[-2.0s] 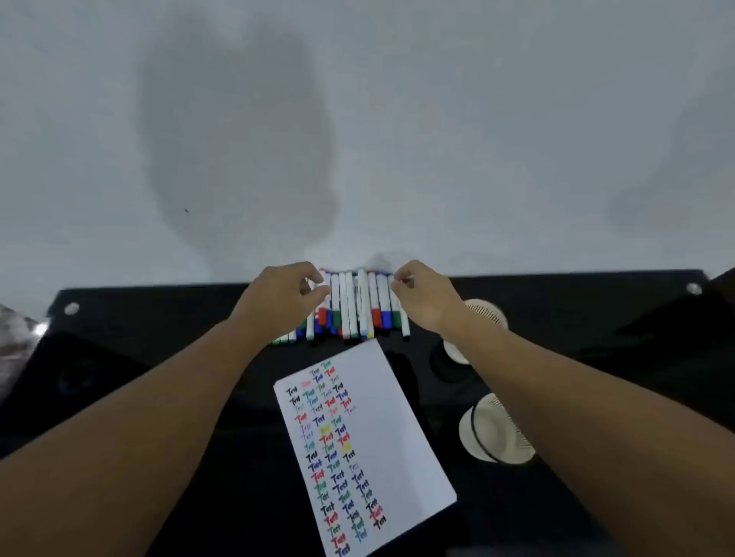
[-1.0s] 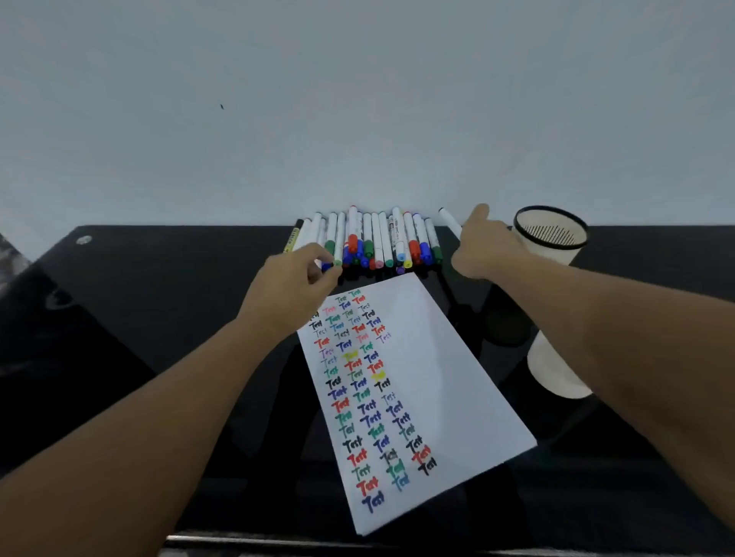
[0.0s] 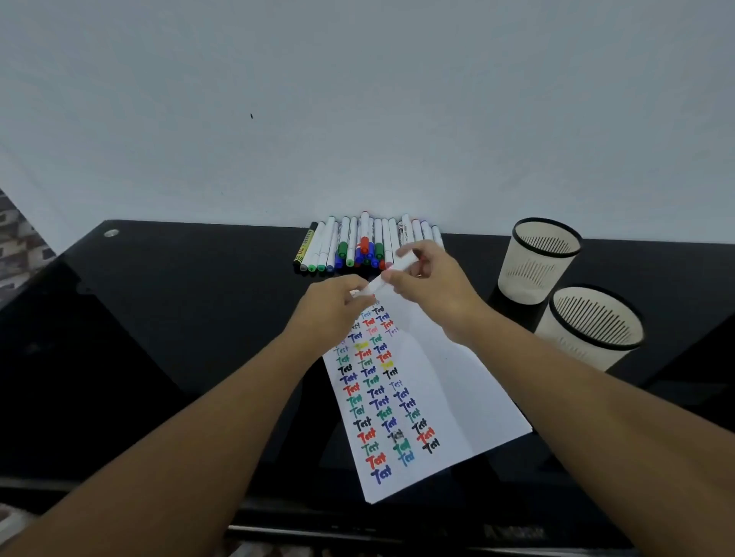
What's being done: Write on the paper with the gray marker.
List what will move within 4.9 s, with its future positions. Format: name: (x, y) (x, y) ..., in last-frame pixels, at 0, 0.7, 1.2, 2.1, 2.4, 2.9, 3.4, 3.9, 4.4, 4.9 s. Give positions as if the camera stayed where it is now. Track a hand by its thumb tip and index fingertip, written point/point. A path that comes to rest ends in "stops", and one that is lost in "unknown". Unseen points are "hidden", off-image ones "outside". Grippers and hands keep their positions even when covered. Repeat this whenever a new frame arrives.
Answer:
gray marker: (387, 276) (376, 308) (398, 316) (442, 312) (444, 323) (438, 321) (439, 321) stops
left hand: (371, 291)/(373, 292) (363, 312)/(371, 297) (343, 317)/(346, 304) (373, 358)/(374, 325) (380, 364)/(372, 323) stops
right hand: (385, 270)/(394, 254) (379, 307)/(379, 309) (389, 317)/(397, 305) (414, 310)/(407, 316) (408, 324)/(412, 327) (404, 327)/(404, 331) (404, 326)/(405, 330) (407, 324)/(407, 332) (412, 325)/(414, 334) (410, 325)/(414, 332)

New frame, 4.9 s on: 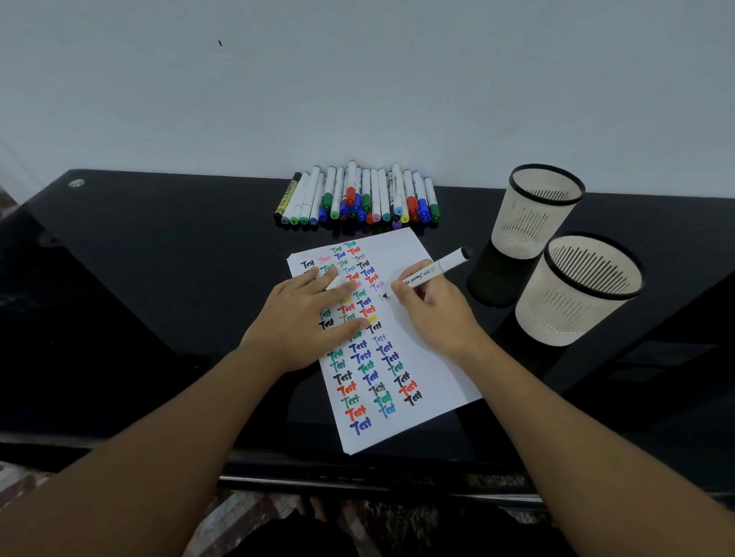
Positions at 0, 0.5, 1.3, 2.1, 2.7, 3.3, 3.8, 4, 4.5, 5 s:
gray marker: (431, 271) (432, 271) (425, 273) (453, 266) (436, 277) (412, 294) (391, 280) (379, 287) (373, 284) (394, 274)
left hand: (364, 319)/(354, 279) (363, 318)/(353, 277) (364, 318)/(354, 279) (361, 314)/(352, 278) (351, 299)/(332, 251) (332, 286)/(332, 273) (337, 285)/(337, 270) (342, 294)/(346, 280) (360, 304)/(341, 255) (369, 310)/(348, 278)
right hand: (395, 278)/(399, 286) (397, 276)/(399, 284) (390, 279)/(392, 285) (419, 263)/(420, 268) (411, 266)/(406, 262) (406, 259)/(407, 230) (390, 278)/(382, 267) (382, 284)/(371, 274) (382, 290)/(371, 267) (393, 278)/(372, 237)

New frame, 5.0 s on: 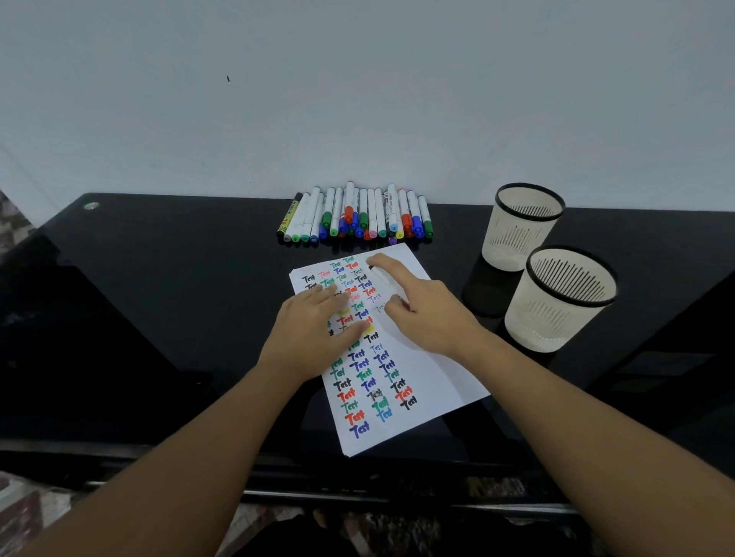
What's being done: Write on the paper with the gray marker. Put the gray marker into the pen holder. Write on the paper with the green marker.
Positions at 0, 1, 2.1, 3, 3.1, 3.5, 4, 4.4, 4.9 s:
gray marker: (390, 287) (455, 242) (552, 248) (540, 257) stops
green marker: (426, 216) (426, 216) (426, 216) (426, 216) (424, 212) (431, 222) (432, 239) (372, 265) (348, 309)
left hand: (367, 321)/(346, 291) (373, 365)/(352, 305) (373, 366)/(350, 305) (347, 327)/(329, 285) (346, 327)/(330, 284) (347, 328)/(330, 285) (347, 328)/(331, 285) (344, 322)/(327, 286) (331, 319)/(326, 291)
right hand: (388, 290)/(368, 253) (435, 249)/(437, 263) (534, 236)/(548, 228) (434, 247)/(431, 222) (431, 244)/(427, 220) (425, 249)/(434, 235) (435, 247)/(432, 234) (365, 265)/(357, 244) (342, 310)/(346, 311)

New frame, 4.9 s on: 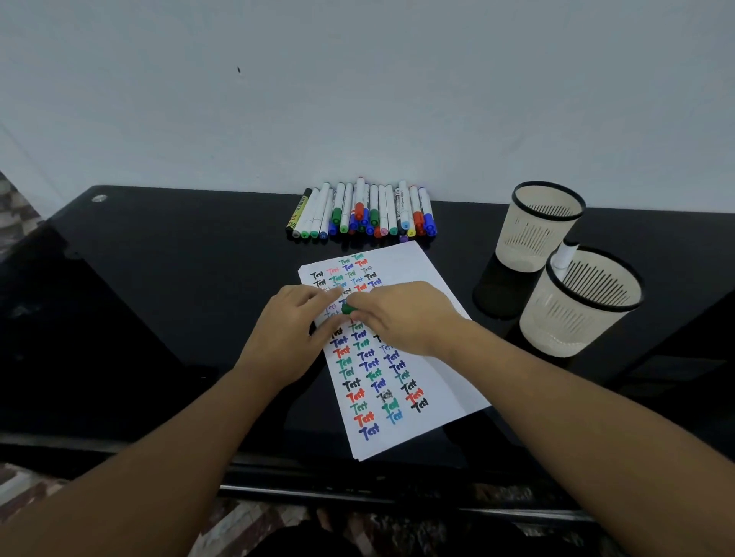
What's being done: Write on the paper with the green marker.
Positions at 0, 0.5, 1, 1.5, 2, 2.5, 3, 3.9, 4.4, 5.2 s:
green marker: (358, 308) (370, 304) (414, 296) (431, 265) (430, 301) (433, 300) (429, 300) (433, 299) stops
left hand: (341, 318)/(336, 289) (335, 315)/(336, 300) (345, 319)/(345, 279) (361, 338)/(370, 305) (366, 342)/(367, 304) stops
right hand: (353, 309)/(357, 310) (358, 308)/(364, 298) (427, 293)/(398, 265) (410, 274)/(409, 289) (401, 299)/(407, 297) (404, 302)/(405, 312) (399, 302)/(405, 313) (403, 301)/(414, 316) stops

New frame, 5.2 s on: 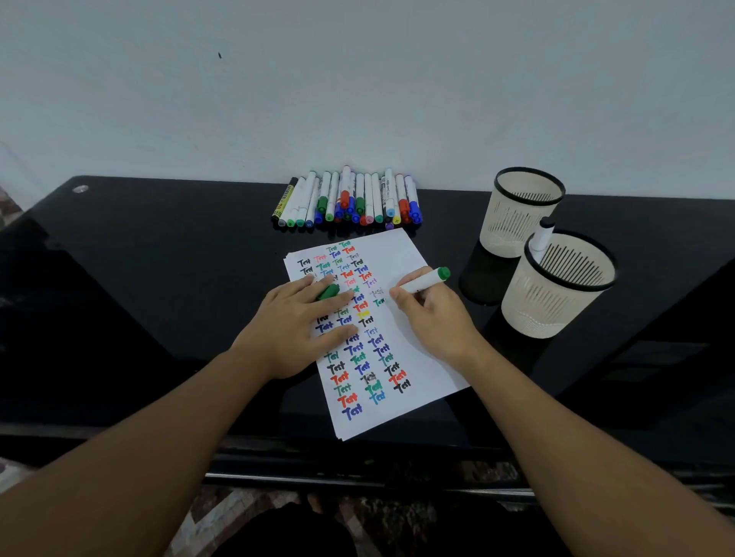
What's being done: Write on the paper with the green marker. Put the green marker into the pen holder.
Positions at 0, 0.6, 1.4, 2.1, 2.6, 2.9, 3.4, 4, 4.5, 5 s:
green marker: (419, 283) (419, 283) (403, 289) (381, 290) (362, 298) (368, 283) (385, 282) (429, 289) (592, 214) (542, 242)
left hand: (350, 326)/(353, 289) (350, 327)/(353, 291) (326, 297)/(323, 283) (331, 299)/(330, 282) (338, 308)/(335, 278) (354, 313)/(333, 278) (355, 315)/(336, 278) (363, 348)/(341, 289) stops
right hand: (392, 285)/(396, 298) (393, 285)/(398, 300) (408, 291)/(392, 253) (384, 293)/(373, 278) (359, 299)/(351, 270) (376, 284)/(347, 246) (385, 290)/(362, 253) (414, 287)/(411, 298) (589, 212)/(599, 222) (541, 238)/(561, 227)

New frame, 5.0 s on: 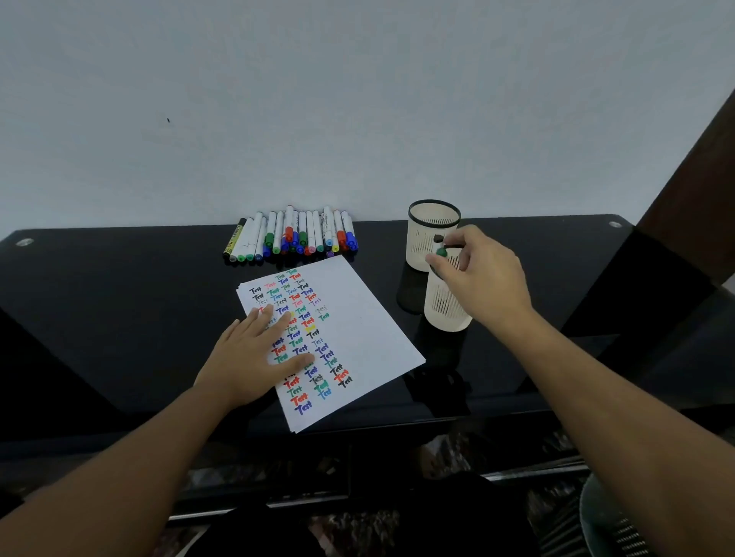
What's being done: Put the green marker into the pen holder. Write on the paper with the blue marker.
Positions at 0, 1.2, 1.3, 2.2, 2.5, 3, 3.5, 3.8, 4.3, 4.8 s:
blue marker: (349, 231) (347, 229) (347, 229) (347, 228) (359, 221) (312, 255) (309, 301) (296, 312) (300, 311) (336, 313)
left hand: (310, 356)/(288, 309) (287, 324)/(270, 298) (287, 324)/(270, 297) (287, 325)/(270, 297) (287, 323)/(271, 297) (285, 322)/(270, 297) (282, 324)/(271, 297) (280, 324)/(276, 300) (272, 324)/(274, 312) (283, 327)/(294, 291)
right hand: (432, 251)/(447, 242) (349, 247)/(349, 235) (347, 246)/(349, 236) (348, 238)/(357, 238) (354, 219)/(359, 215) (302, 253)/(300, 238) (305, 301)/(310, 299) (290, 311)/(300, 313) (291, 312)/(291, 300) (343, 312)/(324, 292)

